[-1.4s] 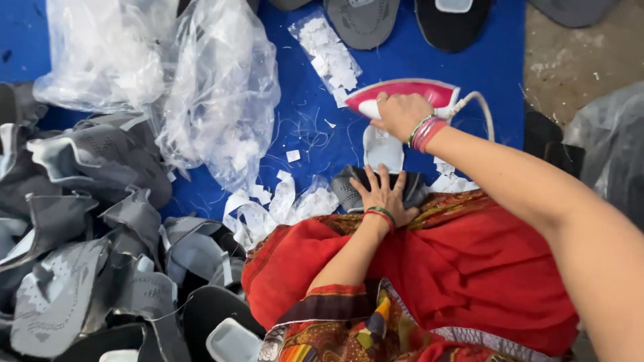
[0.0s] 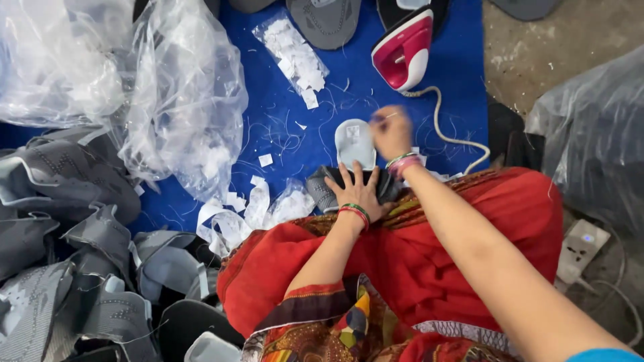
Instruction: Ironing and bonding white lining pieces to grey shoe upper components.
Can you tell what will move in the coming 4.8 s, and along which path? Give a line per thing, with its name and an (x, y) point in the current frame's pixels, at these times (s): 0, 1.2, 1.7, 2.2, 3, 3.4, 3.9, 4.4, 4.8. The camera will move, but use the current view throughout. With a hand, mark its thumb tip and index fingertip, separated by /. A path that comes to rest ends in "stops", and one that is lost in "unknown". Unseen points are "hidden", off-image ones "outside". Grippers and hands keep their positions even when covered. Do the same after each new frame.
pink and white electric iron: (404, 52) (404, 52) (404, 52) (404, 52) (404, 52) (404, 52) (404, 52) (404, 52) (391, 67)
grey shoe upper: (28, 312) (30, 218) (330, 147) (342, 127) (346, 173) stops
small white label: hidden hidden hidden hidden (404, 160) (413, 138) (356, 137) (355, 130) (357, 130)
left hand: (393, 207)/(376, 165) (72, 222)/(2, 168) (290, 117)/(252, 78) (351, 141)/(336, 125) (358, 166)/(348, 147) (362, 171)/(355, 151) (362, 174)/(356, 152) (362, 154)/(352, 134) (362, 157)/(352, 134)
right hand: (370, 123)/(377, 112) (328, 169)/(322, 167) (324, 204)/(329, 149) (406, 90)/(364, 88) (395, 159)/(394, 155) (410, 142)/(407, 140) (362, 135)/(360, 130) (360, 129)/(363, 126) (391, 78)/(413, 67)

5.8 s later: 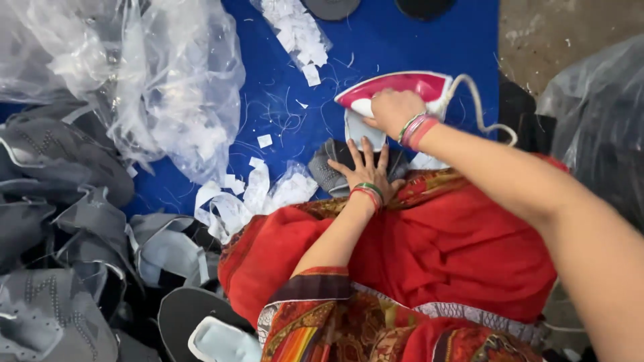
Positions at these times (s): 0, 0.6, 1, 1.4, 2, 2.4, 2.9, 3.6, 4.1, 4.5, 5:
pink and white electric iron: (395, 95) (398, 78) (390, 83) (394, 70) (428, 43) (435, 43) stops
grey shoe upper: hidden hidden hidden hidden hidden (90, 263) (42, 257) (364, 105) (383, 154) (365, 160) (364, 148)
small white label: hidden hidden hidden hidden hidden hidden hidden hidden (311, 85) (310, 88) (343, 86)
left hand: (406, 180)/(387, 141) (406, 176)/(388, 137) (406, 176)/(387, 137) (405, 176)/(387, 137) (402, 179)/(386, 139) (340, 129)/(327, 123) (99, 249)/(69, 259) (336, 105)/(324, 91) (377, 125)/(366, 128) (311, 92)/(303, 89) (334, 87)/(337, 82)
right hand: (365, 113)/(384, 97) (372, 103)/(391, 87) (364, 100)/(384, 85) (368, 95)/(389, 78) (418, 61)/(430, 51) (387, 149)/(393, 129) unknown

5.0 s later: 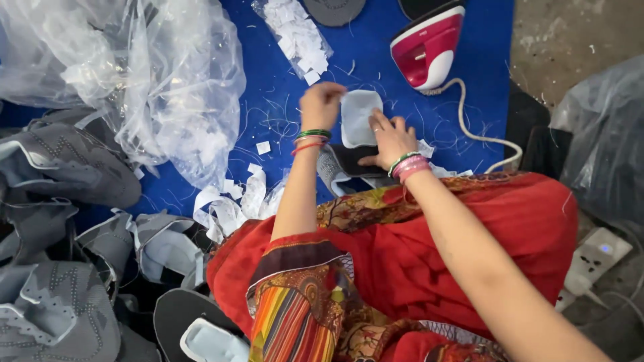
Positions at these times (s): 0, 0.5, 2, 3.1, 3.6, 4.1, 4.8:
pink and white electric iron: (428, 49) (428, 49) (394, 95) (390, 110) (394, 102) (425, 32) (416, 57)
small white label: (340, 94) (362, 105) hidden hidden hidden (370, 97) hidden
left hand: (333, 93)/(337, 88) (356, 107)/(359, 100) (403, 198)/(385, 159) (396, 179)/(389, 164) (396, 184)/(388, 166) (399, 174)/(391, 155) (151, 263)/(91, 262)
right hand: (363, 164)/(371, 122) (363, 170)/(365, 114) (367, 103)/(385, 83) (363, 116)/(383, 92) (376, 105)/(395, 79) (423, 57)/(448, 51) outside

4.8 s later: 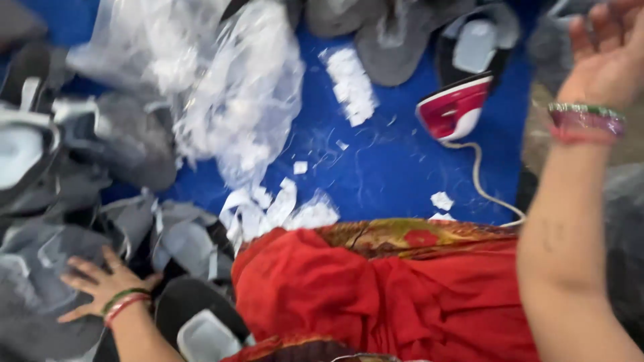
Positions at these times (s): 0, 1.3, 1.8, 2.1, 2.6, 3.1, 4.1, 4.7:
pink and white electric iron: (455, 109) (455, 109) (455, 109) (455, 109) (455, 109) (455, 109) (426, 108) (400, 152)
grey shoe upper: (52, 287) (364, 172) (364, 206) (371, 200) (372, 197) (376, 196) (370, 199) (363, 199)
small white label: hidden hidden (343, 130) (340, 129) (353, 149) (376, 161) stops
left hand: (163, 256)/(110, 242) (353, 166)/(336, 150) (360, 171)/(352, 161) (354, 142)/(347, 137) (348, 145)/(349, 144) (370, 158)/(372, 155) (362, 180)/(366, 163) (403, 227)/(389, 201)
right hand: (617, 21)/(602, 24) (406, 146)/(377, 141) (371, 225)/(364, 220) (372, 226)/(367, 221) (361, 215)/(373, 173) (362, 216)/(376, 165) (423, 121)/(436, 111) (376, 159)/(390, 142)

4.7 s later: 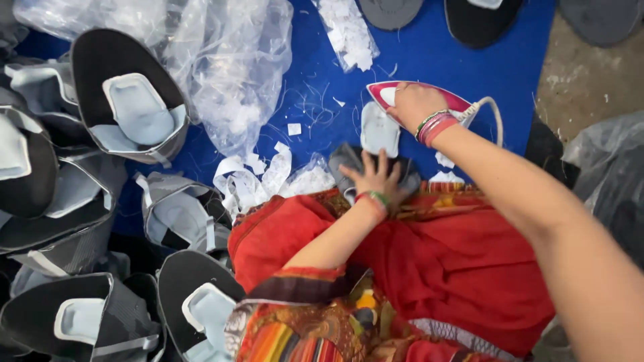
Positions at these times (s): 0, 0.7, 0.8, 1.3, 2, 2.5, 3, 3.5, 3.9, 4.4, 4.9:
pink and white electric iron: (421, 106) (427, 122) (425, 115) (421, 112) (504, 52) (541, 60) stops
grey shoe upper: (376, 165) (381, 168) (382, 169) (382, 170) (384, 176) (413, 144) hidden hidden hidden hidden hidden
grey shoe upper: (129, 98) (129, 98) (129, 98) (129, 98) (129, 98) (129, 98) (163, 105) (474, 99) (456, 102) (433, 147) (403, 157)
left hand: (416, 188)/(401, 160) (412, 196)/(403, 163) (412, 197)/(403, 164) (413, 198)/(404, 164) (398, 173)/(400, 170) (348, 135)/(344, 107) (202, 125)/(191, 128) (356, 79)/(384, 77) (415, 124)/(413, 97) (397, 126)/(381, 120) (406, 151)/(401, 137)
right hand: (389, 112)/(407, 92) (399, 129)/(416, 111) (394, 118)/(411, 101) (392, 116)/(408, 100) (493, 66)/(508, 69) (442, 121)/(455, 115) (442, 112)/(442, 106) (460, 123)/(466, 91) (513, 52)/(455, 52) (462, 94)/(456, 88) (426, 160)/(427, 156)

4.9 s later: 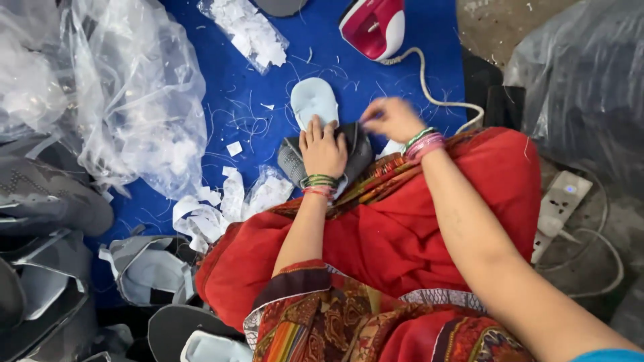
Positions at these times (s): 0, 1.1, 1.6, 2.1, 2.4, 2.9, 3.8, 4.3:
pink and white electric iron: (373, 27) (373, 27) (373, 27) (362, 73) (363, 78) (343, 89) (345, 72) outside
grey shoe upper: (324, 146) (315, 147) (319, 148) (318, 154) (317, 155) (317, 162) (315, 161) (316, 154)
left hand: (341, 132)/(333, 119) (346, 129)/(331, 104) (343, 125)/(332, 101) (343, 124)/(332, 100) (371, 156)/(346, 128) (362, 162)/(342, 135) stops
right hand: (363, 134)/(363, 128) (340, 96)/(341, 94) (373, 66)/(401, 50) (336, 89)/(355, 63) (336, 98)/(351, 73) (318, 103)/(331, 81) (328, 102)/(341, 79) (345, 3)/outside

